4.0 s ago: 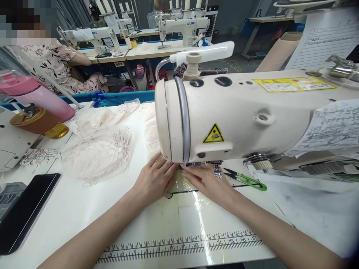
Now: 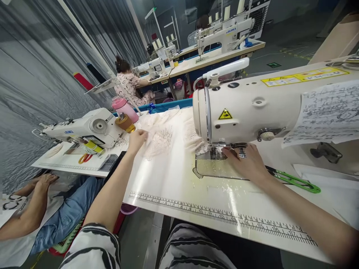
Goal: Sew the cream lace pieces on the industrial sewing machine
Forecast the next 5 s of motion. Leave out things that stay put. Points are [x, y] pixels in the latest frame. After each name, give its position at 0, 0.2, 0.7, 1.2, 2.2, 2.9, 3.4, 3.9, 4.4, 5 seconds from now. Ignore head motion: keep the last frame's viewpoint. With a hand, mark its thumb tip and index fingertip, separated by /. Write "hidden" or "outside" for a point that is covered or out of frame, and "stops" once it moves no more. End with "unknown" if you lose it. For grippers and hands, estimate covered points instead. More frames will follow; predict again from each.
cream lace piece: [157, 141] [121, 129] [202, 177] [206, 176] [206, 176] [205, 173] [200, 168] [199, 162] [204, 162] [205, 161]
left hand: [146, 131]/[145, 133] [102, 118]/[107, 116] [202, 153]/[200, 159] [219, 172]/[217, 158] [218, 169]/[216, 155] [218, 167]/[217, 155] [198, 196]/[198, 194] [200, 177]/[200, 171] [207, 167]/[212, 172] [207, 173]/[215, 169]
right hand: [222, 148]/[234, 158] [224, 147]/[238, 158] [234, 149]/[233, 153] [230, 158]/[218, 155] [227, 161]/[218, 155] [228, 158]/[218, 156] [224, 174]/[219, 177] unknown

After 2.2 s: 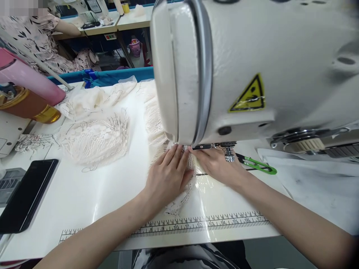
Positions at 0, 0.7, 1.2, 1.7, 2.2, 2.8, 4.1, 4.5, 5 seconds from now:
cream lace piece: [178, 182] [178, 180] [171, 175] [170, 172] [176, 164] [177, 162] [172, 159] [169, 154] [172, 153]
left hand: [193, 169]/[189, 150] [193, 168]/[191, 151] [172, 215]/[170, 211] [173, 194]/[172, 181] [180, 175]/[187, 177] [181, 180]/[189, 171] [172, 176]/[184, 166] [166, 174]/[180, 160] [175, 167]/[183, 155]
right hand: [201, 154]/[190, 147] [204, 154]/[192, 151] [200, 175]/[195, 180] unknown

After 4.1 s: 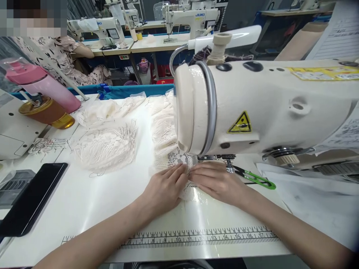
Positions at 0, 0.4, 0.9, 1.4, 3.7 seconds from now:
cream lace piece: [177, 168] [174, 163] [176, 163] [177, 163] [172, 159]
left hand: [176, 185]/[188, 176] [170, 183]/[184, 171] [179, 177]/[187, 166] [185, 179]/[191, 165] [182, 174]/[190, 161]
right hand: [196, 179]/[189, 179] [193, 177]/[185, 176] [198, 171]/[190, 172] [201, 167]/[196, 165] [198, 171]/[190, 171]

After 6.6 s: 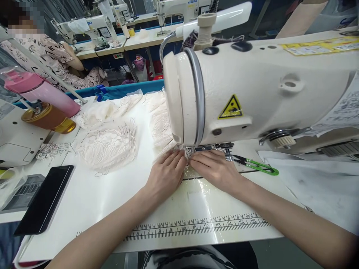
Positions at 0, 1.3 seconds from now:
right hand: [197, 161]/[190, 164] [198, 158]/[193, 156]

